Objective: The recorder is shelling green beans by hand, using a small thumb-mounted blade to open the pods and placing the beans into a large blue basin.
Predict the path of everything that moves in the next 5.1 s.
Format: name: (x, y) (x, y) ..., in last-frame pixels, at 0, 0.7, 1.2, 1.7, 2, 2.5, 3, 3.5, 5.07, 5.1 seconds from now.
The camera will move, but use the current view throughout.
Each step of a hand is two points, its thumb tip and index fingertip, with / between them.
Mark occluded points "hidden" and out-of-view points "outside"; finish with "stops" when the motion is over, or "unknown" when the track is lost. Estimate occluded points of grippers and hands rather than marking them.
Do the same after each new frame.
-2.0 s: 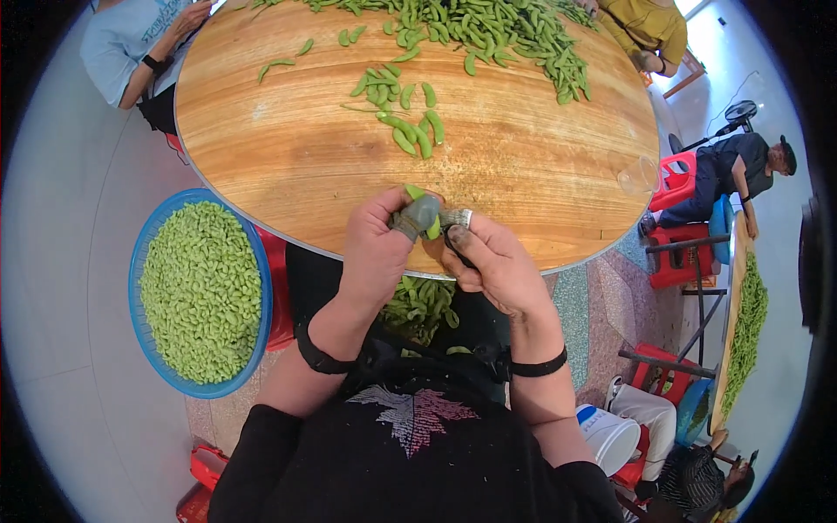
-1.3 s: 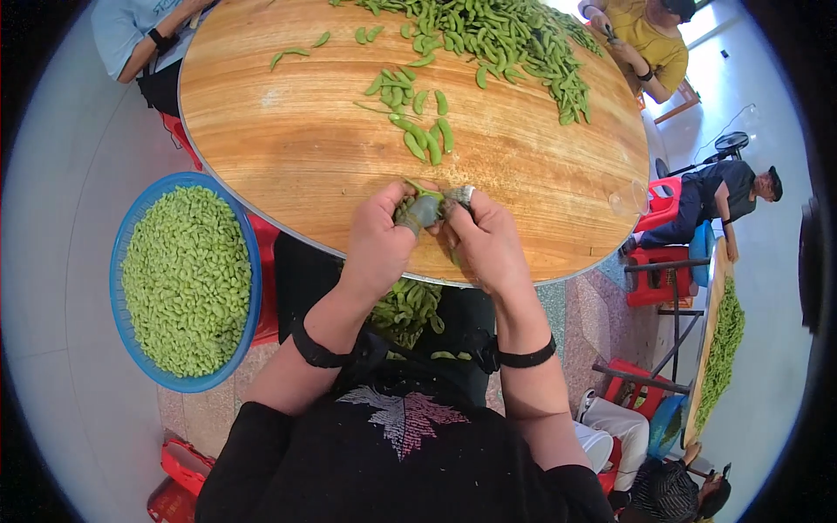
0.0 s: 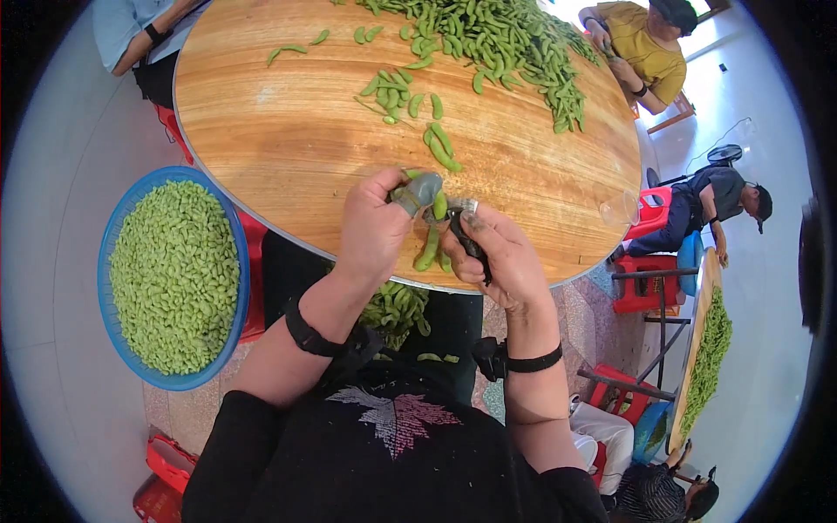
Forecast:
small black-handled blade: (466, 238) (476, 225) (475, 211) (476, 216) (469, 217) (486, 227) (472, 233) (457, 237) stops
green bean pod: (435, 199) (441, 194) (446, 229) (455, 222) (447, 221) (463, 236) (459, 230) (432, 235) hidden hidden
green bean pod: hidden (405, 176) (405, 176) (405, 176) (405, 176) (405, 176) (405, 176) (405, 176) (425, 213) (426, 216)
handful of shelled beans: hidden (416, 211) (423, 224) (415, 213) hidden hidden hidden (394, 232) (407, 214) (407, 219)
left hand: (432, 187)/(435, 181) (448, 213)/(445, 199) (443, 230)/(451, 185) (437, 224)/(448, 189) (426, 221)/(442, 190) (440, 227)/(451, 209) (443, 212)/(445, 205) (414, 240)/(422, 221) (434, 226)/(432, 216) (434, 223)/(435, 212)
right hand: (464, 214)/(449, 228) (458, 217)/(458, 226) (457, 207)/(449, 208) (457, 215)/(450, 201) (452, 209)/(445, 198) (466, 220)/(461, 217) (467, 234)/(460, 243) (440, 244)/(437, 248) (444, 231)/(438, 238) (446, 230)/(441, 239)

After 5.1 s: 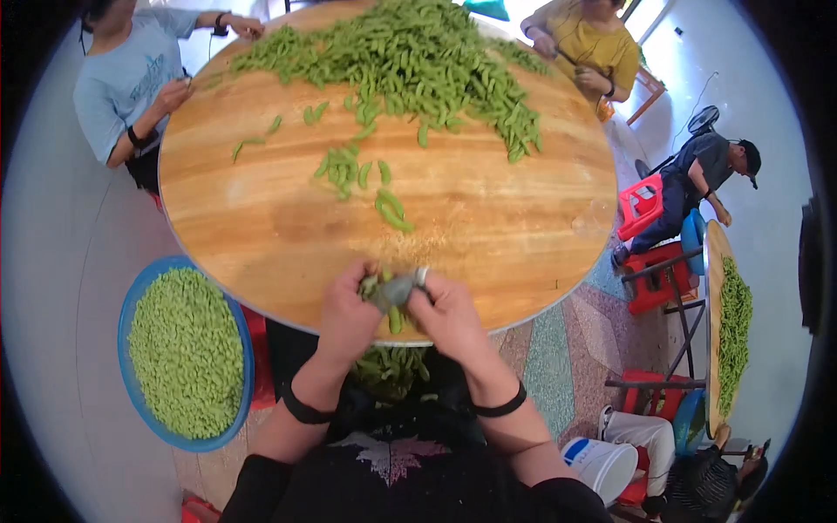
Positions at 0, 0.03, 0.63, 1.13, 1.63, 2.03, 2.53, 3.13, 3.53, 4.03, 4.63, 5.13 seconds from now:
small black-handled blade: (420, 293) (423, 293) (426, 245) (420, 312) (430, 295) (430, 288) (437, 273) (437, 275) (441, 274) (440, 294) (401, 290) (414, 345)
long green bean pod: (394, 218) (394, 218) (403, 229) (384, 281) (392, 269) (399, 272) (411, 295) (409, 287) (416, 290) (414, 281) (380, 317) hidden
handful of shelled beans: (369, 284) (370, 288) (373, 293) (373, 287) (373, 280) (375, 285) (378, 292) (381, 300) (383, 294) (384, 287) hidden hidden
left hand: (396, 290)/(392, 281) (395, 287)/(394, 276) (384, 307)/(400, 281) (382, 279)/(386, 272) (405, 283)/(403, 274) (403, 286)/(407, 256) (406, 301)/(418, 258) (408, 291)/(422, 262) (406, 293)/(420, 261) (403, 290)/(404, 274) (383, 306)/(391, 292) (200, 325)/(200, 308)
right hand: (407, 291)/(403, 299) (410, 291)/(406, 299) (417, 250)/(423, 240) (412, 298)/(398, 307) (415, 292)/(411, 299) (427, 272)/(422, 287) (424, 272)/(414, 259) (432, 276)/(424, 262) (429, 272)/(425, 259) (431, 264)/(429, 259) (386, 299)/(378, 282) (404, 351)/(397, 337)

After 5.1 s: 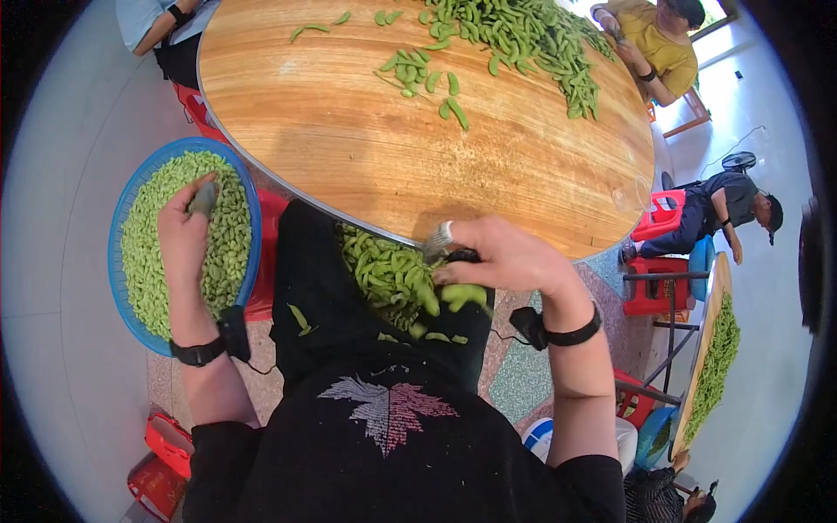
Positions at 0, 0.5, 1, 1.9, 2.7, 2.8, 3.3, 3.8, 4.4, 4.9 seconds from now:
small black-handled blade: (459, 255) (474, 151) (476, 214) (467, 220) (489, 179) (490, 184) (495, 230) (501, 182) (477, 139) (475, 192)
green bean pod: (458, 112) (447, 142) (450, 174) (451, 187) (472, 201) (469, 212) (484, 204) (492, 223) hidden hidden
short green bean pod: (445, 110) (445, 110) (445, 110) (445, 110) (445, 110) (445, 110) (445, 110) (445, 110) (444, 127) (443, 158)
left hand: (214, 200)/(218, 182) (410, 189)/(423, 152) (440, 164)/(438, 158) (453, 174)/(452, 176) (471, 201)/(474, 155) (469, 203)/(472, 158) (455, 206)/(481, 175) (439, 176)/(448, 150) (434, 155)/(435, 136) (429, 171)/(429, 149)
right hand: (448, 258)/(441, 243) (467, 159)/(479, 158) (476, 187)/(454, 198) (462, 200)/(449, 201) (476, 177)/(470, 167) (474, 183)/(469, 168) (494, 173)/(487, 175) (489, 191)/(481, 190) (461, 143)/(470, 146) (468, 169)/(457, 185)

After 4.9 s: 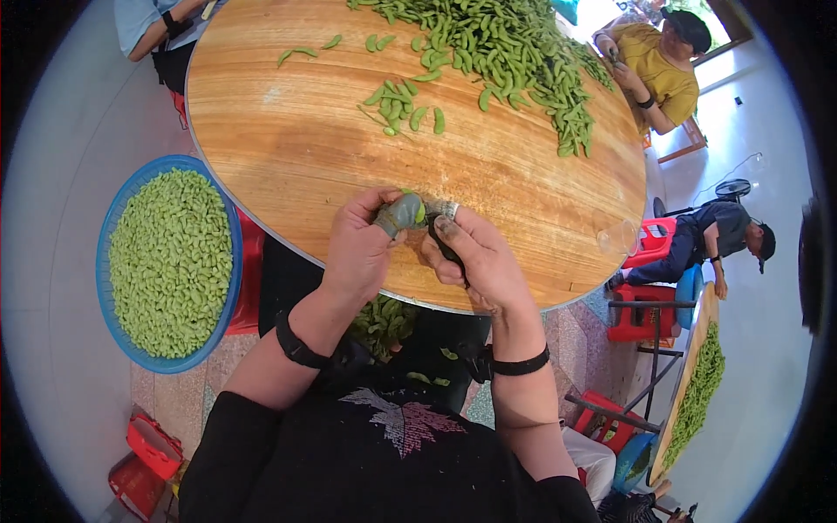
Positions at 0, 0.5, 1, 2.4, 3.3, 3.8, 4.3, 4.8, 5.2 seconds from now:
small black-handled blade: (446, 243) (436, 239) hidden (429, 195) (434, 238) (455, 205) (449, 229) (403, 134) (434, 199)
short green bean pod: (416, 207) (420, 221) (404, 222) hidden hidden hidden hidden hidden hidden
green bean pod: hidden hidden hidden (400, 191) (403, 218) (422, 215) (418, 250) hidden hidden
green bean pod: hidden hidden hidden (386, 131) (386, 131) (386, 131) (386, 131) (385, 132) (406, 205)
left hand: (403, 217)/(403, 195) (417, 224)/(419, 212) (406, 239)/(420, 208) (390, 200)/(392, 186) (406, 229)/(413, 217) (418, 225)/(412, 215) (415, 246)/(418, 232) (361, 195)/(370, 182) (391, 216)/(403, 187)
right hand: (440, 219)/(428, 235) (432, 230)/(423, 237) (431, 172)/(427, 179) (419, 203)/(428, 215) (420, 238)/(418, 235) (442, 205)/(432, 216) (431, 229)/(428, 219) (402, 143)/(416, 138) (418, 206)/(418, 209)

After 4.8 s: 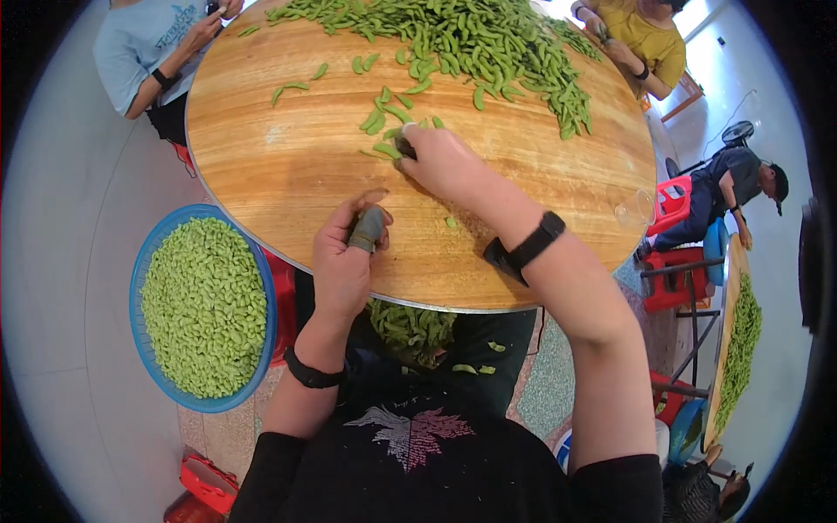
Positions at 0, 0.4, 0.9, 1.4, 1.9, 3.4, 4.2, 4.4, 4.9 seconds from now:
small black-handled blade: (405, 148) (447, 206) (452, 257) (453, 241) (432, 131) (454, 221) (470, 231) (464, 263) (460, 267)
green bean pod: (387, 150) (420, 218) (427, 226) (423, 223) (416, 225) hidden hidden hidden hidden
green bean pod: (422, 130) (422, 130) (422, 130) (422, 130) (425, 128) (417, 212) hidden hidden hidden
green bean pod: (438, 123) (438, 123) (438, 123) (438, 123) (438, 123) (438, 123) (438, 218) (433, 228) (433, 233)
left hand: (376, 216)/(382, 202) (409, 230)/(415, 200) (419, 225)/(417, 213) (428, 238)/(434, 222) (407, 237)/(418, 204) (426, 227)/(429, 215) (431, 223)/(432, 207) (422, 220)/(426, 209) (422, 225)/(425, 214)
right hand: (406, 157)/(418, 149) (433, 216)/(434, 219) (447, 242)/(436, 256) (442, 241)/(441, 254) (428, 138)/(443, 134) (445, 218)/(444, 234) (449, 233)/(456, 225) (452, 241)/(443, 255) (453, 243)/(439, 254)

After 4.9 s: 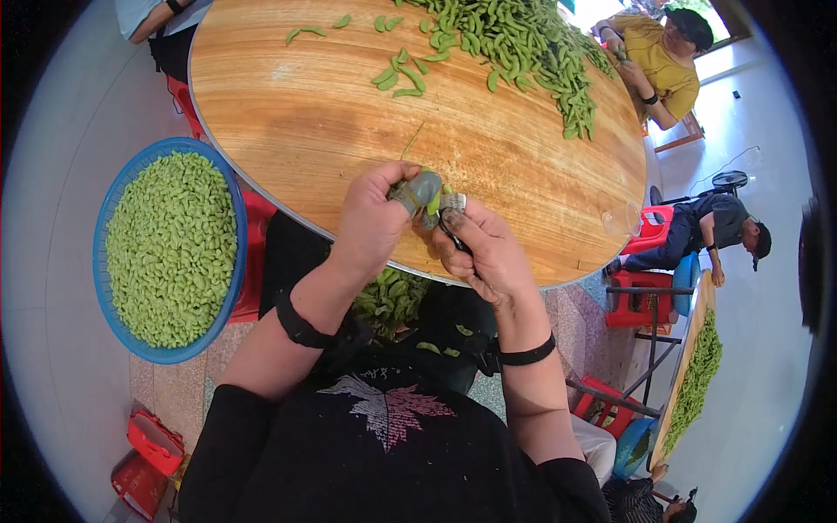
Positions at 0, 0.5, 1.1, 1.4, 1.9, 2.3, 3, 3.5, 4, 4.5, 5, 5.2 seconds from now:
small black-handled blade: (454, 237) (457, 206) (471, 201) (468, 222) (478, 257) (453, 204) (446, 135) (451, 228) (451, 233) (466, 214) (496, 264) (521, 233)
green bean pod: (433, 197) (423, 182) (430, 189) (435, 192) (455, 229) hidden hidden hidden hidden hidden hidden hidden
green bean pod: (407, 92) (407, 92) (407, 92) (407, 92) (407, 92) (407, 92) (414, 141) (417, 188) (425, 203) (436, 192) (459, 252) hidden
handful of shelled beans: hidden (405, 194) (405, 197) hidden hidden hidden (370, 171) (375, 184) hidden hidden hidden hidden
left hand: (423, 187)/(427, 177) (440, 201)/(441, 183) (444, 203)/(451, 182) (432, 213)/(452, 179) (421, 229)/(450, 199) (388, 170)/(398, 162) (400, 170)/(406, 140) (407, 182)/(397, 172) (419, 191)/(426, 185) (419, 207)/(436, 189) (128, 167)/(136, 155) (172, 80)/(190, 65)
right hand: (452, 211)/(435, 220) (450, 202)/(439, 212) (453, 201)/(448, 197) (457, 200)/(446, 196) (465, 198)/(468, 208) (443, 220)/(447, 218) (431, 142)/(428, 149) (449, 195)/(425, 213) (441, 208)/(430, 218) (457, 203)/(441, 205) (479, 269)/(475, 265) (499, 238)/(490, 227)

